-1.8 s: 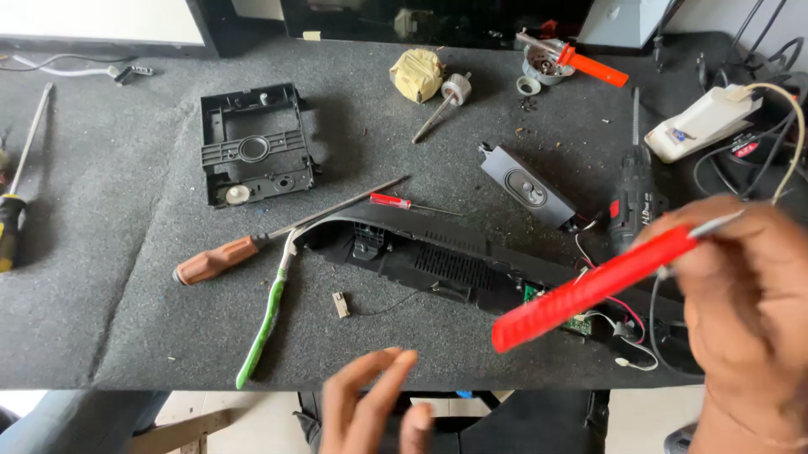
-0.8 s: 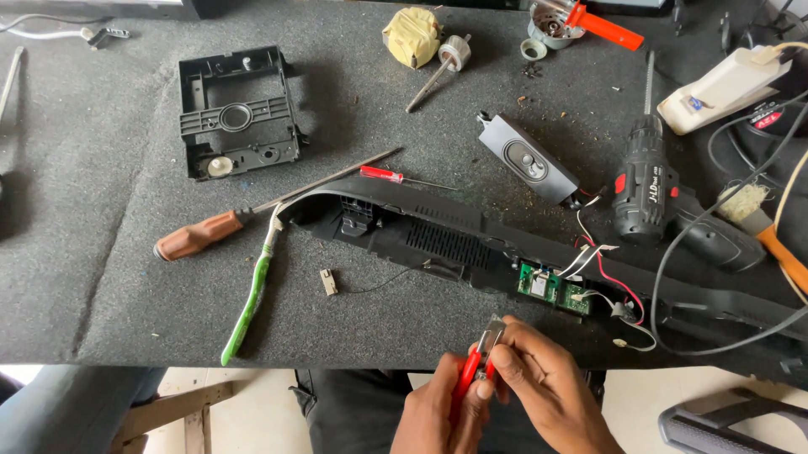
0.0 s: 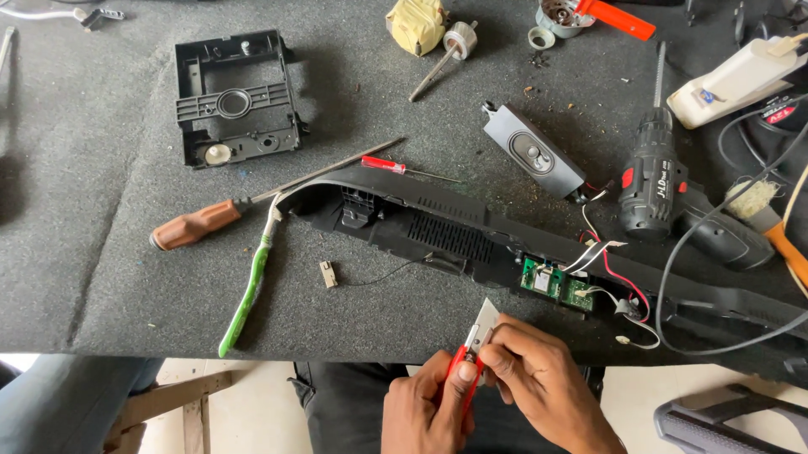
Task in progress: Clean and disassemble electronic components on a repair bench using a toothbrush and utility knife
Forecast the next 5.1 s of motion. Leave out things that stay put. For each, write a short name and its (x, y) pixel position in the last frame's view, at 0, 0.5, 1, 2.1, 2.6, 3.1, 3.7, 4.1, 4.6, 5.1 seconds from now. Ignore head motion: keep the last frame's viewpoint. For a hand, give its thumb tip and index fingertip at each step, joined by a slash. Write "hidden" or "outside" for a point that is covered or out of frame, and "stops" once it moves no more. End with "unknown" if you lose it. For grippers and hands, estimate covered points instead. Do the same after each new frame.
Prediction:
red utility knife: (467, 361) (453, 363) (441, 365) (412, 265) (406, 251) (427, 262) (429, 252) (443, 264) (444, 262) (421, 254)
left hand: (471, 362)/(470, 400) (464, 363)/(442, 400) (466, 380)/(433, 383) (423, 295)/(428, 236) (412, 287)/(414, 233) (437, 292)/(439, 235) (427, 289)/(440, 235) (450, 299)/(457, 243) (447, 297)/(456, 243) (424, 289)/(430, 231)
right hand: (487, 349)/(501, 380) (475, 361)/(477, 371) (470, 367)/(448, 354) (505, 255)/(517, 227) (504, 254)/(516, 227) (503, 252)/(516, 225) (520, 247)/(514, 226) stops

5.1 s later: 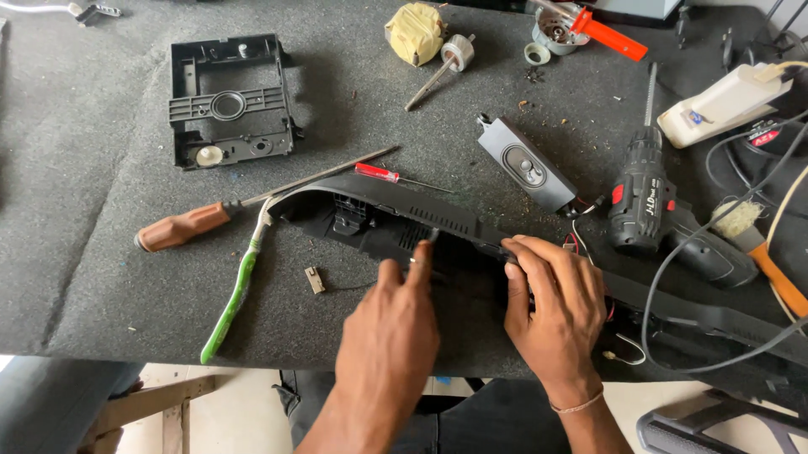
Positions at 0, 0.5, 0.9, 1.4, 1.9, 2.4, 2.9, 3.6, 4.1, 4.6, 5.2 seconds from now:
red utility knife: (412, 265) (408, 275) (448, 282) (436, 276) (452, 280) (436, 271) (420, 268) (393, 277) (428, 278) (419, 273) (464, 291)
left hand: (413, 301)/(421, 243) (412, 305)/(421, 246) (452, 309)/(463, 259) (443, 302)/(444, 250) (453, 313)/(463, 261) (440, 309)/(450, 254) (430, 297)/(434, 250) (400, 300)/(401, 247) (434, 309)/(441, 254) (427, 301)/(434, 249) (467, 299)/(471, 261)

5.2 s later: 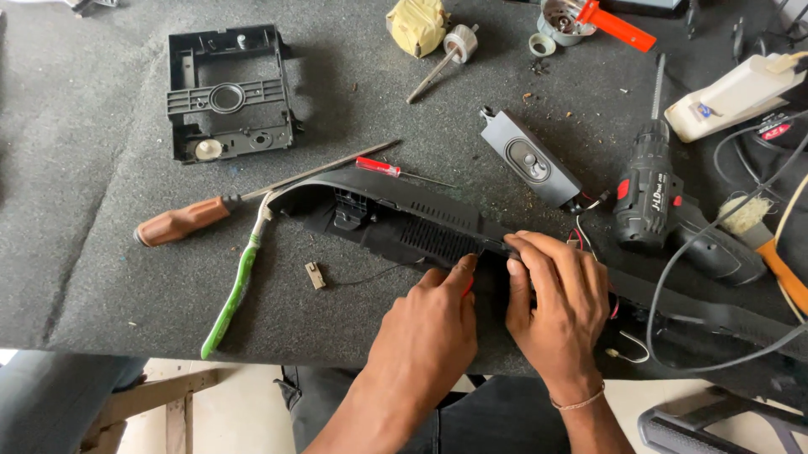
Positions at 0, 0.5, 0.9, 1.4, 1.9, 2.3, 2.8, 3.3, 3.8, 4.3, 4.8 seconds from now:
red utility knife: (466, 286) (454, 273) (461, 288) (455, 285) (434, 274) (448, 277) (430, 271) (443, 261) (452, 273) (420, 260) (403, 262)
left hand: (469, 295)/(473, 256) (457, 292)/(458, 248) (464, 298)/(465, 256) (458, 294)/(457, 252) (436, 287)/(437, 244) (451, 290)/(451, 247) (434, 286)/(430, 244) (446, 292)/(441, 246) (452, 296)/(451, 252) (419, 279)/(419, 237) (403, 272)/(407, 230)

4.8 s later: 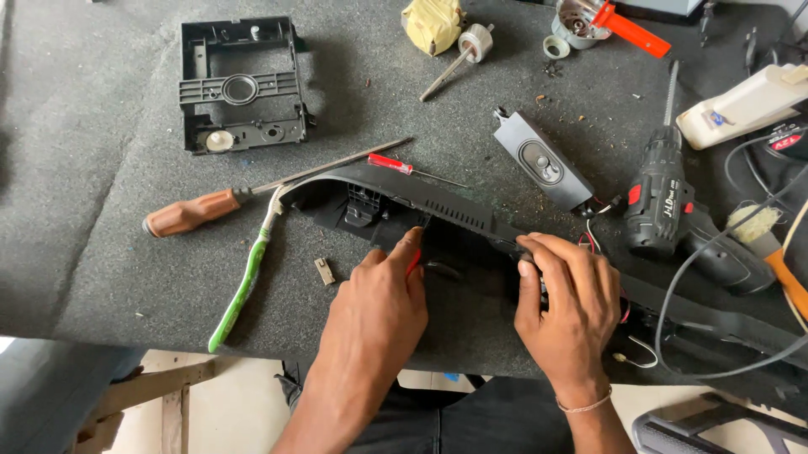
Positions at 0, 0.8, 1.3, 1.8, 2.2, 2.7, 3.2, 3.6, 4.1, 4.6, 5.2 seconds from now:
red utility knife: (414, 261) (406, 260) (409, 268) (413, 273) (410, 269) (409, 267) (381, 260) (394, 266) (376, 258) (383, 262) (373, 262)
left hand: (414, 271)/(418, 229) (408, 269)/(412, 225) (410, 278)/(409, 231) (412, 279)/(410, 236) (412, 280)/(407, 236) (411, 279)/(409, 235) (385, 268)/(386, 226) (396, 273)/(402, 230) (378, 266)/(388, 221) (387, 270)/(400, 229) (364, 271)/(378, 232)

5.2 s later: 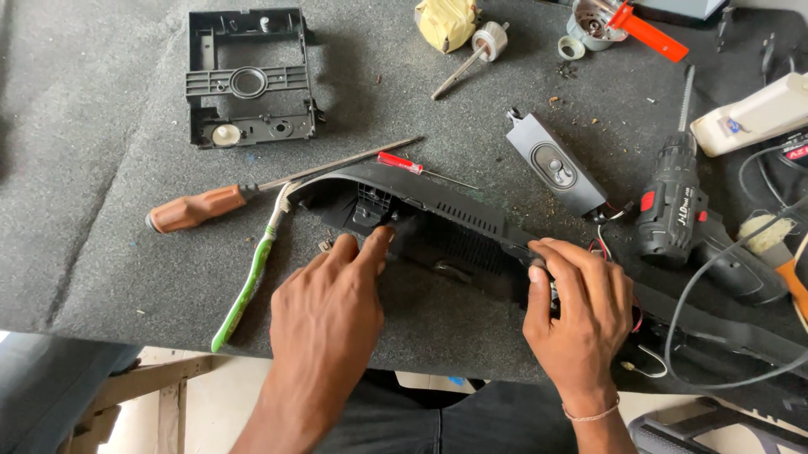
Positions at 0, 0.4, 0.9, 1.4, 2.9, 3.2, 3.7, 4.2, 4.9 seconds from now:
red utility knife: (380, 265) (390, 263) (384, 258) (380, 256) (382, 257) (385, 255) (391, 273) (360, 275) (355, 297)
left hand: (370, 274)/(386, 234) (386, 268)/(390, 238) (383, 266)/(388, 231) (373, 275)/(381, 226) (390, 281)/(404, 242) (395, 281)/(402, 243) (400, 299)/(408, 255) (375, 296)/(384, 247) (368, 325)/(392, 261)

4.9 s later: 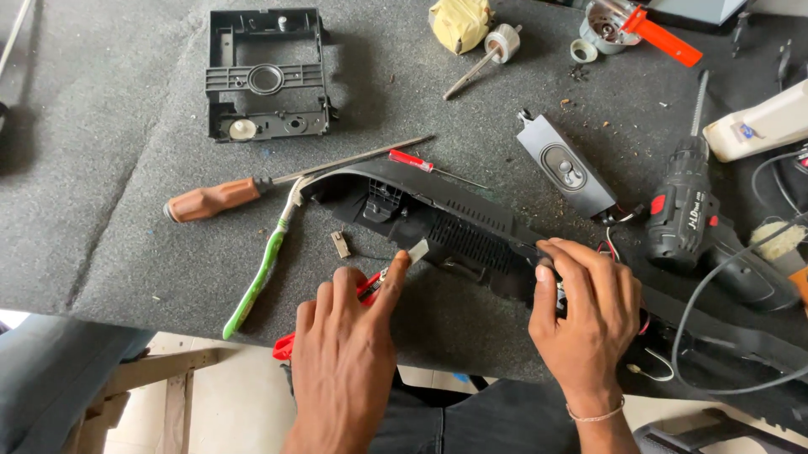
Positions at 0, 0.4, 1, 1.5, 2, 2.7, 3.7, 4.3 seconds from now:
red utility knife: (364, 290) (364, 287) (359, 281) (360, 276) (360, 277) (361, 280) (365, 278) (361, 272)
left hand: (375, 319)/(401, 255) (373, 311)/(398, 258) (375, 301)/(390, 251) (374, 293)/(388, 245) (379, 293)/(388, 246) (374, 298)/(389, 248) (381, 297)/(394, 249) (377, 289)/(389, 243)

